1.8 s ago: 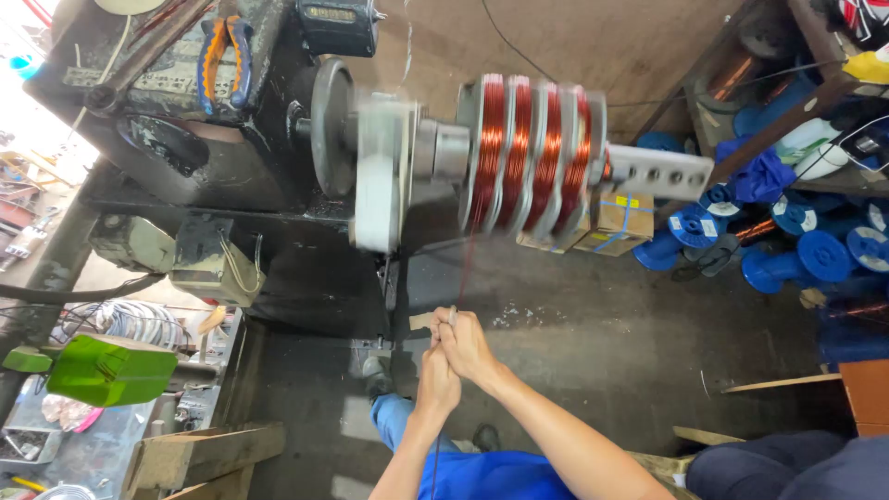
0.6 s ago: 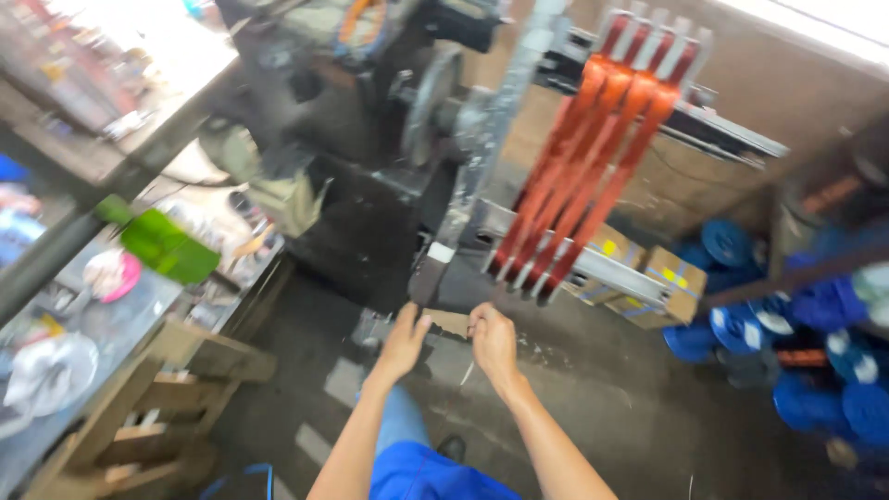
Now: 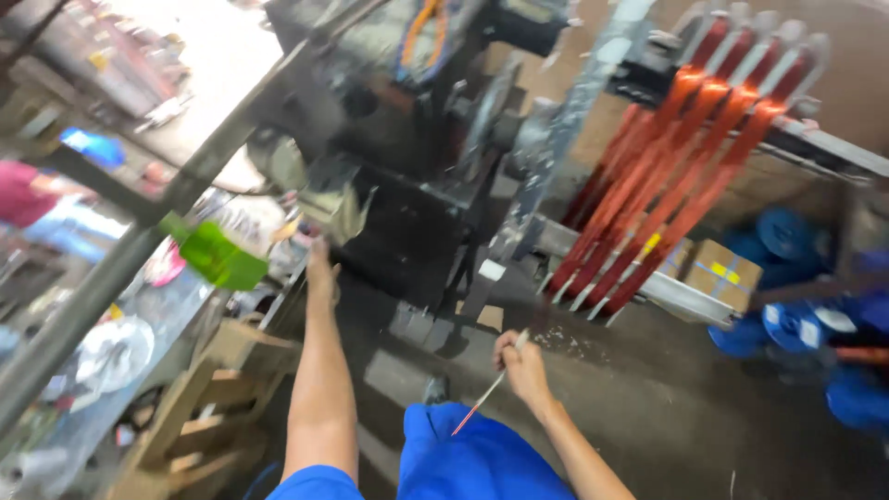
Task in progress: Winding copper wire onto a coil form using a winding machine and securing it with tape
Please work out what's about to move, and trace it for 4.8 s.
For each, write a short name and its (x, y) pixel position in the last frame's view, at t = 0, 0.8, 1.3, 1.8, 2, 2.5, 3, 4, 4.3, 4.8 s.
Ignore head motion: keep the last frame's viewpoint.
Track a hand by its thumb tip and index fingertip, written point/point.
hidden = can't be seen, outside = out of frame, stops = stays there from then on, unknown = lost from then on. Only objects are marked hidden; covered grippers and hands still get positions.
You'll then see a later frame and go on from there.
white guide sleeve on copper wire: (500, 378) (478, 353) (458, 370) hidden hidden hidden hidden hidden hidden hidden
left hand: (319, 235)/(317, 237) (342, 250)/(347, 249) (561, 231)/(565, 205) (612, 173)/(610, 187) (627, 165)/(616, 182) (612, 191)/(627, 190) (611, 182)/(614, 162) (614, 197)/(610, 195) (617, 187)/(615, 180) (610, 166)/(607, 171)
right hand: (505, 348)/(495, 355) (478, 334)/(472, 338) (450, 353)/(447, 375) (473, 393)/(462, 394) (496, 395)/(481, 389) (595, 140)/(594, 150) outside outside outside (657, 195)/(655, 187)

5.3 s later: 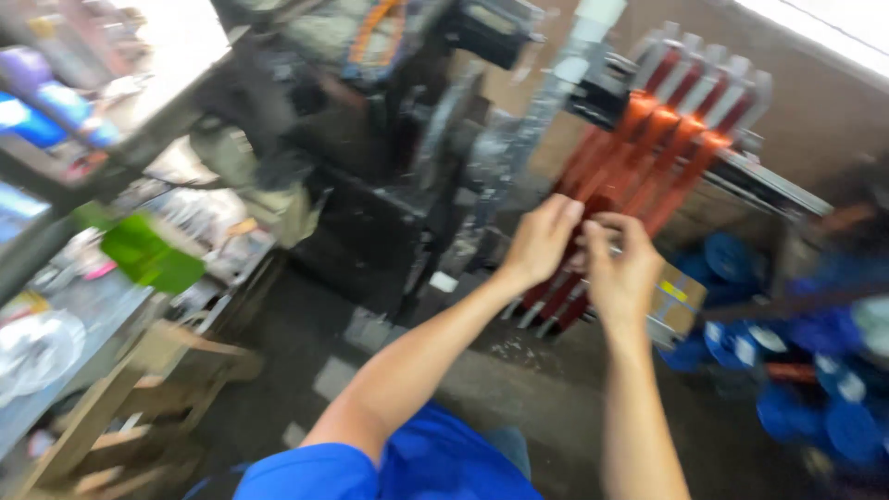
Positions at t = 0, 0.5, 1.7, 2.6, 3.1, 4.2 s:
left hand: (576, 204)/(580, 212) (571, 208)/(581, 213) (559, 210)/(568, 192) (562, 229)/(564, 229) (569, 224)/(556, 219) (565, 228)/(574, 218)
right hand: (591, 224)/(594, 221) (565, 231)/(570, 227) (568, 213)/(569, 215) (552, 204)/(556, 210) (560, 207)/(562, 193) (595, 209)/(606, 212)

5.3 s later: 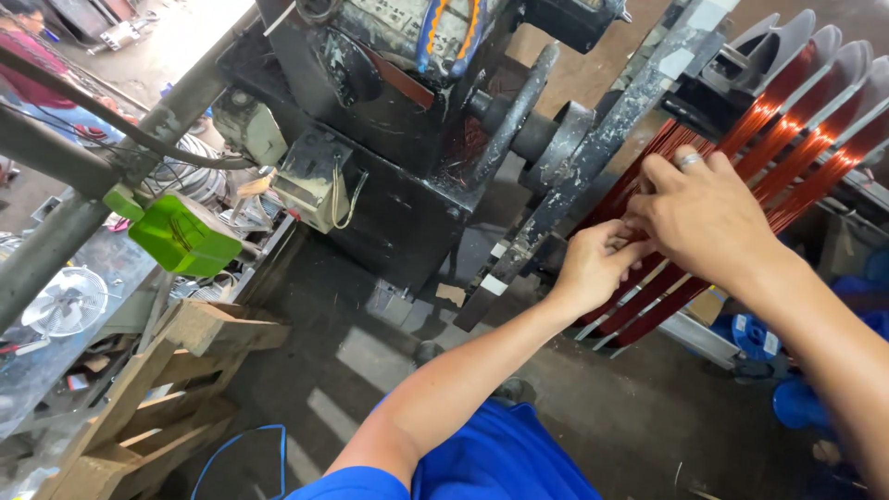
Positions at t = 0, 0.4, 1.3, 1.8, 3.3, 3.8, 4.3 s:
left hand: (651, 245)/(647, 248) (649, 247)/(649, 248) (640, 248)/(640, 234) (650, 248)/(644, 240) outside unknown
right hand: (641, 235)/(647, 218) (642, 233)/(649, 222) (640, 239)/(649, 225) (647, 243)/(624, 224) (656, 329)/(655, 303) (663, 335)/(663, 308) (683, 321)/(683, 307)

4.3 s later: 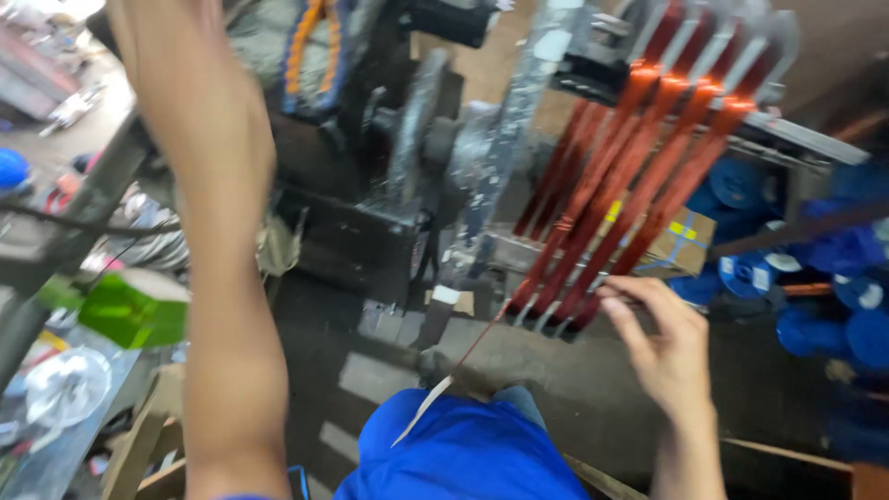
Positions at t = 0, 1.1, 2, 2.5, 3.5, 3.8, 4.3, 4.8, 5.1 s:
left hand: outside/(221, 7) (639, 263)/(626, 244) (627, 282)/(630, 245) (629, 269)/(631, 243) (632, 277)/(626, 254) (632, 282)/(625, 250) (631, 275)/(621, 256) stops
right hand: (606, 302)/(604, 287) (646, 254)/(638, 237) (629, 274)/(626, 264) (629, 268)/(631, 267) (628, 238)/(650, 237) (630, 234)/(644, 242) (636, 254)/(632, 237) (626, 260)/(633, 256) (629, 255)/(643, 236)

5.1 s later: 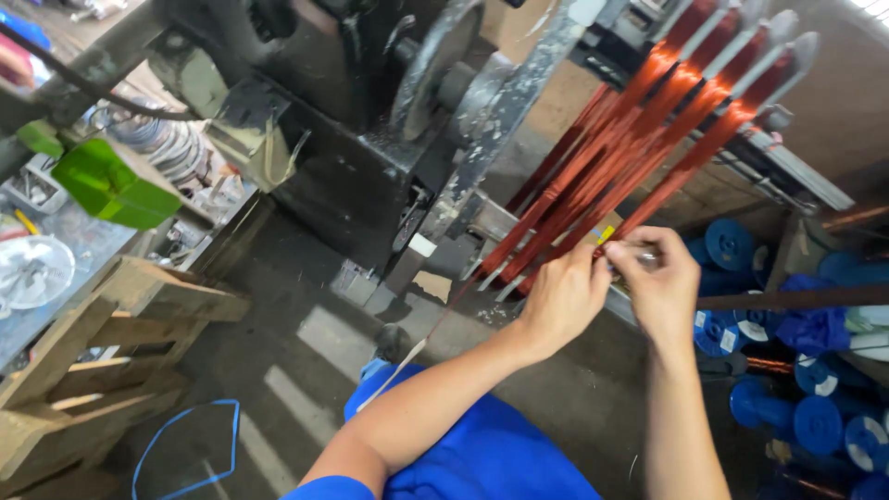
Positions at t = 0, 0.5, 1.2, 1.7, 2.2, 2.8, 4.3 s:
left hand: (603, 260)/(598, 249) (601, 266)/(592, 262) (599, 269)/(590, 269) (593, 272)/(591, 274) (600, 268)/(593, 275) (596, 276)/(590, 275) (500, 358)/(504, 356)
right hand: (609, 249)/(627, 234) (602, 236)/(615, 223) (610, 228)/(637, 214) (611, 229)/(621, 223) (609, 244)/(604, 238) (603, 249)/(614, 273) (460, 54)/(477, 45)

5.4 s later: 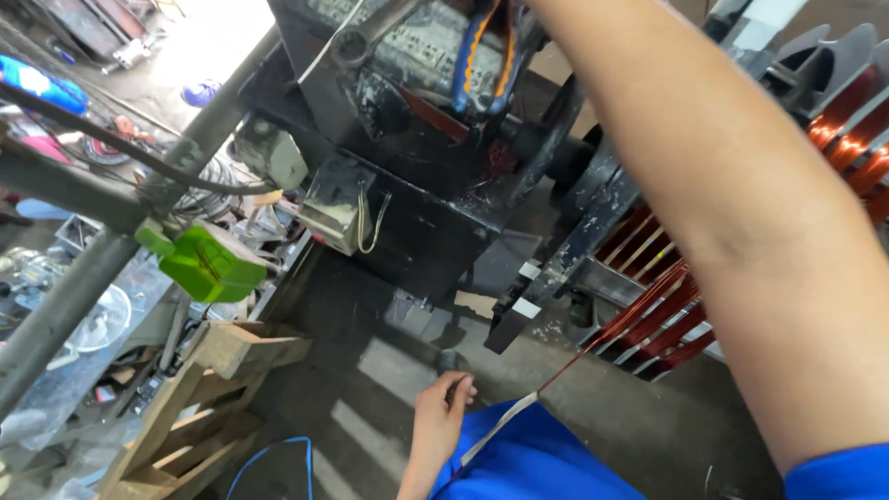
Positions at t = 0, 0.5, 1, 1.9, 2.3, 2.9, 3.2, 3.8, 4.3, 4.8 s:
left hand: (468, 379)/(475, 382) (470, 381)/(478, 383) (516, 339)/(520, 334) (704, 289)/(709, 257) (703, 292)/(709, 270) (722, 296)/(715, 281) (741, 283)/(719, 267) (719, 286)/(704, 257) (719, 304)/(724, 274) (726, 293)/(714, 275)

